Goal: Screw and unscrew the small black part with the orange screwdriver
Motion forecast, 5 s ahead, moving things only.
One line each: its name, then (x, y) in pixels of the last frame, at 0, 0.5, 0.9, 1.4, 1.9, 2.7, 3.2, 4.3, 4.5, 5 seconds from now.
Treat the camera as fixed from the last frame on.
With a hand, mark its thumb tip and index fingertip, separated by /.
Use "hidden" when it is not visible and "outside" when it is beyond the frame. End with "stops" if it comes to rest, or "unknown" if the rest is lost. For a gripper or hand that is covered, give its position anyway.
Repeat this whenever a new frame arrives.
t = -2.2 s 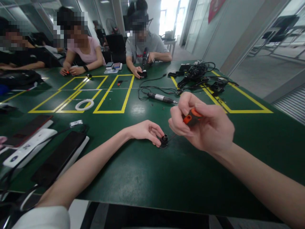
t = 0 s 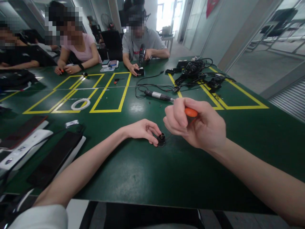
orange and black screwdriver: (188, 114) (189, 119) (190, 115) (185, 118) (183, 124) (183, 108) (184, 121) (184, 116) stops
left hand: (159, 146)/(162, 138) (161, 145)/(163, 138) (158, 147)/(165, 137) (168, 152)/(163, 137) (168, 149)/(163, 142) (169, 148)/(157, 139) (168, 147)/(161, 139) (162, 149)/(159, 136) stops
right hand: (185, 96)/(188, 122) (190, 95)/(185, 117) (185, 95)/(188, 123) (189, 94)/(179, 127) (187, 104)/(181, 121) (184, 89)/(178, 112) (183, 106)/(181, 118) (186, 98)/(180, 114) (183, 93)/(175, 121) (186, 92)/(177, 115)

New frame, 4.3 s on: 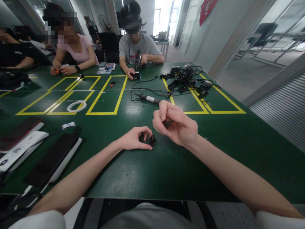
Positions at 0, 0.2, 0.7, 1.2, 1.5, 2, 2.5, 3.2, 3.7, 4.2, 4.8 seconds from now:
orange and black screwdriver: (167, 123) (165, 122) (167, 121) (166, 127) (169, 126) (168, 120) (165, 122) (167, 122) (166, 122) (166, 120) (169, 117)
right hand: (166, 109)/(165, 120) (165, 105)/(161, 127) (168, 104)/(163, 121) (167, 116)/(163, 126) (166, 108)/(165, 132) (169, 106)/(165, 120) (163, 108)/(165, 122) (169, 105)/(164, 122) (168, 107)/(163, 121) (165, 103)/(163, 119) (162, 101)/(171, 127)

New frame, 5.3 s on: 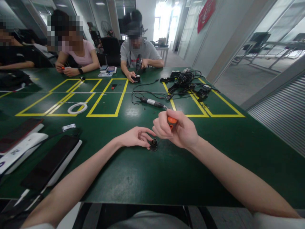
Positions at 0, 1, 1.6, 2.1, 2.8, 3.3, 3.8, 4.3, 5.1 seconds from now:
left hand: (151, 150)/(155, 140) (151, 151)/(154, 144) (152, 151)/(155, 142) (156, 141)/(155, 142) stops
right hand: (165, 107)/(170, 133) (169, 111)/(170, 128) (170, 105)/(170, 130) (172, 103)/(175, 134) (171, 107)/(165, 127) (170, 107)/(168, 131) (165, 110)/(167, 132) (163, 112)/(170, 137) (170, 111)/(167, 123)

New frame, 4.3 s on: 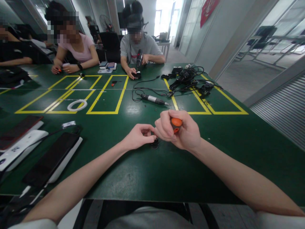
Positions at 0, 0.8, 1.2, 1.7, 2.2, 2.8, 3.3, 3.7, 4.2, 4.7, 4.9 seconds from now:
left hand: (156, 140)/(157, 138) (157, 138)/(157, 138) (157, 138)/(156, 138) (157, 139)/(156, 136) (156, 139)/(162, 142) (156, 140)/(160, 143) stops
right hand: (165, 109)/(172, 134) (173, 107)/(170, 120) (177, 105)/(171, 123) (178, 105)/(172, 126) (175, 106)/(171, 127) (171, 100)/(173, 130) (167, 104)/(171, 130) (177, 108)/(171, 121) (172, 101)/(173, 132) (167, 104)/(176, 131) (168, 102)/(177, 132)

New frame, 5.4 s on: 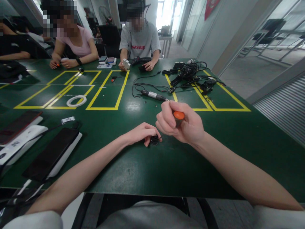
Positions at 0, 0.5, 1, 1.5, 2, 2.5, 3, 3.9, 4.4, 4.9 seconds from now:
orange and black screwdriver: (177, 118) (179, 117) (175, 117) (174, 116) (177, 115) (177, 117) (181, 112) (174, 116) (176, 118) (167, 118)
left hand: (159, 134)/(160, 140) (154, 134)/(161, 139) (156, 148)/(161, 141) (153, 144)/(156, 137) (153, 145)/(156, 137) (153, 146)/(155, 138) (154, 145)/(157, 135) (160, 149)/(155, 137) (156, 145)/(152, 139) (161, 146)/(151, 139)
right hand: (168, 98)/(176, 123) (173, 96)/(179, 119) (176, 103)/(172, 116) (174, 105)/(175, 118) (171, 103)/(174, 121) (169, 102)/(173, 125) (176, 89)/(179, 118) (151, 120)/(165, 124) (159, 130)/(165, 126) (159, 131)/(160, 130)

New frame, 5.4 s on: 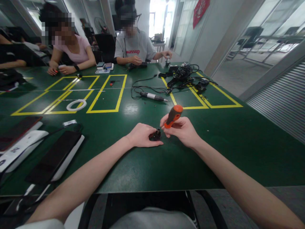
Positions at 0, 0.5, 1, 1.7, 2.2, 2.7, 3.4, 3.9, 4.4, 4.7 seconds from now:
orange and black screwdriver: (172, 118) (172, 118) (170, 117) (166, 113) (167, 114) (170, 109) (168, 114) (171, 112) (168, 112) (171, 112)
right hand: (160, 130)/(165, 131) (161, 130)/(165, 130) (161, 129)/(163, 130) (164, 126)/(159, 128) (161, 127)/(160, 128) (163, 123)/(161, 127) (162, 127)/(160, 127) (163, 124)/(161, 128) (162, 125)/(160, 128) (162, 126)/(163, 127)

